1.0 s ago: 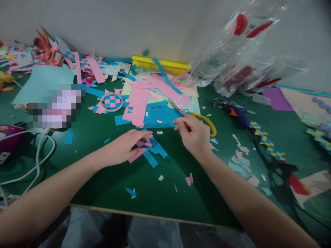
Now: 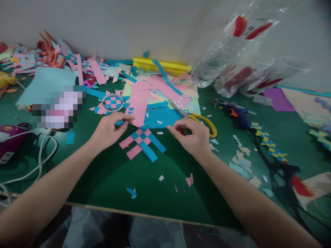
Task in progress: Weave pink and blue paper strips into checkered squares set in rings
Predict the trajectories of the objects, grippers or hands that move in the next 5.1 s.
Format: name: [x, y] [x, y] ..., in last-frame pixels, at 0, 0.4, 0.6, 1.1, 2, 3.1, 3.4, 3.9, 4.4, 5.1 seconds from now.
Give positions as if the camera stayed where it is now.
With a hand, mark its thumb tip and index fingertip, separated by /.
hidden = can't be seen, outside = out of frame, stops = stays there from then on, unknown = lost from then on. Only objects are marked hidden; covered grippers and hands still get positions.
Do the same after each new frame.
thin white tape ring: [113, 103] [113, 103] [113, 103] [113, 103] [113, 103] [113, 108] [113, 107] [113, 107] [113, 107] [120, 106]
left hand: [127, 123]/[134, 120] [110, 112]/[114, 108] [111, 113]/[113, 109] [113, 114]/[116, 110] [114, 116]/[117, 109] [116, 117]/[119, 111] [115, 116]/[118, 112] [115, 116]/[118, 113] [115, 115]/[119, 113] [120, 116]/[125, 110]
right hand: [169, 127]/[172, 131] [169, 127]/[171, 131] [173, 125]/[176, 133] [169, 126]/[166, 119] [175, 123]/[177, 110] [170, 127]/[178, 108] [172, 125]/[170, 124] [172, 123]/[171, 118] [177, 122]/[177, 120] [172, 129]/[166, 124]

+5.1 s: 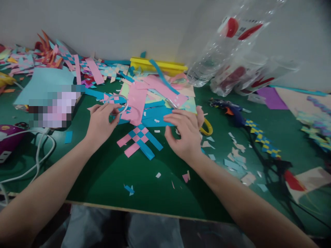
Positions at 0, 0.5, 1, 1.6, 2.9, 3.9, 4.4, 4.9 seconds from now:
thin white tape ring: [116, 104] [126, 110] [125, 110] [130, 112] [131, 118] [131, 119] [111, 105] [108, 108]
left hand: [117, 114]/[122, 109] [128, 123]/[135, 119] [128, 123]/[134, 119] [133, 127]/[140, 123] [140, 132]/[142, 130] [135, 126]/[138, 127] [121, 112]/[123, 110] [118, 112]/[121, 111]
right hand: [167, 127]/[161, 122] [144, 135]/[135, 123] [141, 134]/[136, 124] [144, 131]/[141, 127] [145, 131]/[143, 135] [143, 133]/[139, 138] [148, 129]/[139, 130] [143, 133]/[148, 136]

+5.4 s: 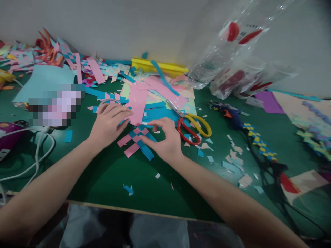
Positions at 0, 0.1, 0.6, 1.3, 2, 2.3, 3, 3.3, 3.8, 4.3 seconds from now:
left hand: [127, 120]/[133, 116] [131, 123]/[138, 120] [133, 130]/[144, 130] [138, 134]/[138, 134] [142, 143]/[144, 138] [140, 156]/[145, 138] [137, 145]/[122, 148] [135, 143]/[122, 148] [136, 150]/[124, 146] [132, 155]/[128, 151]
right hand: [142, 134]/[147, 127] [145, 131]/[145, 125] [146, 131]/[150, 138] [142, 136]/[141, 133] [156, 144]/[156, 130] [153, 170]/[149, 157] [145, 184]/[138, 157] [144, 183]/[137, 156] [145, 183]/[138, 157] [145, 180]/[140, 158]

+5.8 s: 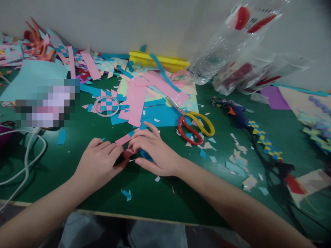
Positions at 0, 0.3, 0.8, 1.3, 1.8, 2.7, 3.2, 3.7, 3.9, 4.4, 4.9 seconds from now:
left hand: [125, 156]/[120, 155] [126, 155]/[123, 154] [127, 156]/[125, 147] [123, 153]/[131, 140] [126, 154]/[132, 141] [124, 156]/[131, 142] [132, 143]/[138, 139] [135, 144]/[139, 142] [136, 144]/[139, 142] stops
right hand: [134, 160]/[136, 156] [150, 147]/[145, 147] [144, 162]/[142, 156] [131, 192]/[135, 172] [130, 187]/[133, 168] [139, 167]/[141, 157] [139, 167]/[142, 156] [151, 178]/[152, 166] [152, 187]/[157, 173] [153, 180]/[154, 169] [148, 151]/[144, 150]

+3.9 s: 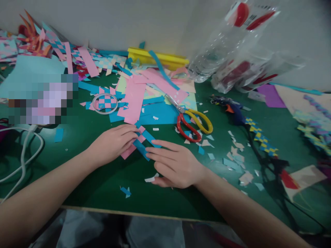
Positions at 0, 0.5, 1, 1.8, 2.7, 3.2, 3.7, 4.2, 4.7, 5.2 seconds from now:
left hand: [134, 142]/[138, 140] [137, 144]/[139, 140] [137, 141]/[138, 141] [135, 144]/[139, 139] [133, 144]/[139, 140] [133, 145]/[140, 138] [134, 145]/[140, 139] [135, 146]/[139, 137] [135, 148]/[132, 149] [139, 167]/[141, 156]
right hand: [151, 183]/[156, 170] [151, 177]/[152, 166] [147, 148]/[143, 147] [143, 146]/[139, 146] [141, 153]/[139, 147] [142, 149]/[136, 146] [141, 147]/[138, 147] [138, 146]/[136, 147] [140, 146]/[136, 143] [142, 143]/[140, 146]

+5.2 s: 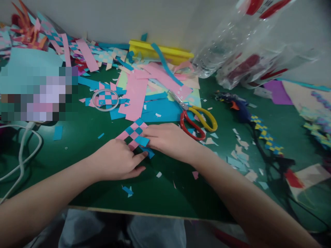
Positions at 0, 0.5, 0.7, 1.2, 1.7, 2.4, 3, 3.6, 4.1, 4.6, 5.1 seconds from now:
left hand: [142, 166]/[143, 154] [142, 165]/[142, 155] [142, 165]/[142, 155] [142, 165]/[142, 155] [142, 165]/[142, 155] [142, 165]/[142, 155] [141, 165]/[142, 155] [142, 165]/[140, 156] [143, 164]/[139, 156] [141, 165]/[141, 155] [139, 156]/[130, 152]
right hand: [144, 141]/[142, 144] [145, 142]/[145, 145] [145, 142]/[145, 145] [144, 142]/[143, 144] [143, 143]/[143, 145] [143, 143]/[141, 145] [143, 143]/[146, 145] [143, 142]/[145, 146] [144, 146]/[147, 150] [140, 147]/[138, 143] [142, 145]/[140, 143]

